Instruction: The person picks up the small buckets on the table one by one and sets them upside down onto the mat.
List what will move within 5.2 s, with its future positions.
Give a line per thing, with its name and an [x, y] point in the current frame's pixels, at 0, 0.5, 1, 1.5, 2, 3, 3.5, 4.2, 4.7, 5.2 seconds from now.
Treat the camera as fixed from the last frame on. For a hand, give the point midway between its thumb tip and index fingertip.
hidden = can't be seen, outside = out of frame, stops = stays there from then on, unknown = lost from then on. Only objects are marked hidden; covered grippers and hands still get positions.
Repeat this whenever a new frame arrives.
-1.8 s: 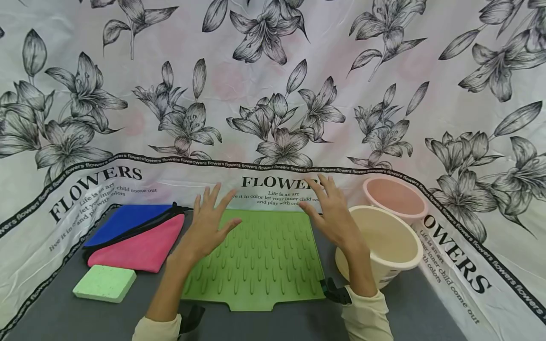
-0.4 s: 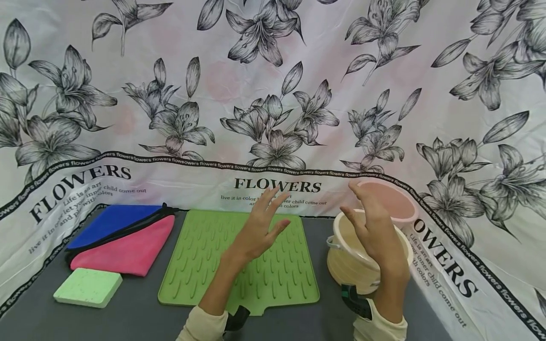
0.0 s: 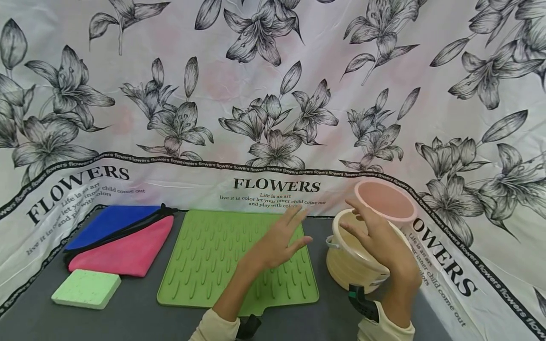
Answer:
cream plastic bucket: [366, 251] [366, 251] [367, 250] [368, 250] [369, 249] [346, 236] [311, 219] [236, 202] [252, 207] [252, 210]
left hand: [314, 222] [335, 249] [341, 261] [339, 261] [337, 261] [328, 238] [298, 223] [225, 209] [236, 213] [234, 219]
right hand: [347, 208] [350, 230] [353, 259] [357, 261] [360, 261] [330, 212] [291, 212] [274, 214] [278, 226] [276, 229]

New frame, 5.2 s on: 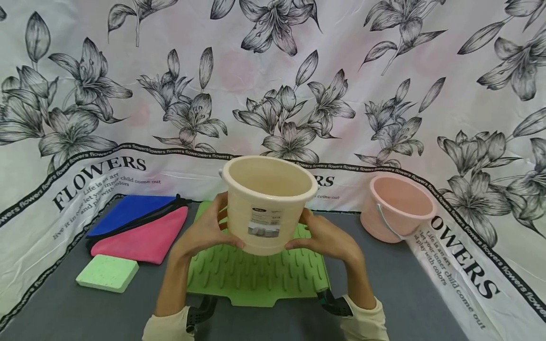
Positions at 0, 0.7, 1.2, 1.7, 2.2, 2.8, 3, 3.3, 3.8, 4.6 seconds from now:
cream plastic bucket: [267, 205] [268, 195] [273, 190] [269, 189] [269, 182] [271, 172] [272, 172] [273, 173] [271, 175] [265, 189]
left hand: [247, 212] [247, 206] [250, 202] [250, 207] [247, 199] [245, 194] [246, 194] [247, 195] [246, 191] [243, 190]
right hand: [289, 224] [294, 215] [297, 210] [295, 207] [299, 202] [301, 200] [302, 198] [302, 196] [302, 192] [297, 197]

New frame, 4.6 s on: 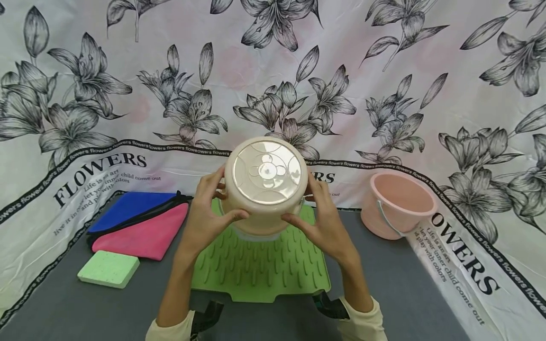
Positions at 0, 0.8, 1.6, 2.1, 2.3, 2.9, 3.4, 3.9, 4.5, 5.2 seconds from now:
cream plastic bucket: [265, 186] [246, 206] [226, 221] stops
left hand: [244, 187] [229, 187] [218, 200] [213, 198] [211, 196] [213, 200] stops
right hand: [297, 194] [277, 196] [255, 216] [252, 217] [251, 217] [267, 211] [319, 189] [368, 186] [397, 188] [404, 194]

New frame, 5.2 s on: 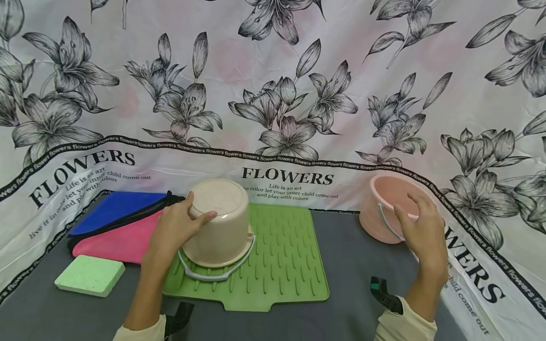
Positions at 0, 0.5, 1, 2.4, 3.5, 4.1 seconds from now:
pink plastic bucket: [396, 208] [398, 209] [398, 209] [388, 228] [374, 242] [374, 243]
right hand: [407, 198] [401, 206] [394, 212] [375, 235] [373, 261] [375, 264]

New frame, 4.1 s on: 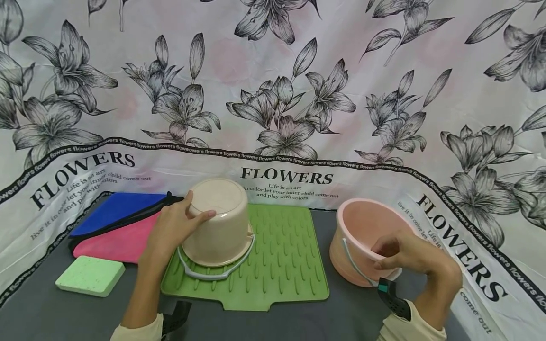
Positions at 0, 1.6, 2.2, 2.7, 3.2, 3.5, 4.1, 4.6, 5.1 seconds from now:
pink plastic bucket: [373, 242] [344, 204] [318, 195] [304, 203] [287, 181] [288, 173] [305, 167] [304, 195] [303, 211]
left hand: [208, 199] [294, 224] [277, 212] [266, 203] [247, 193] [252, 196] [272, 203] stops
right hand: [374, 264] [371, 216] [355, 212] [377, 199] [344, 206] [325, 211] [350, 197] [348, 187] [332, 196]

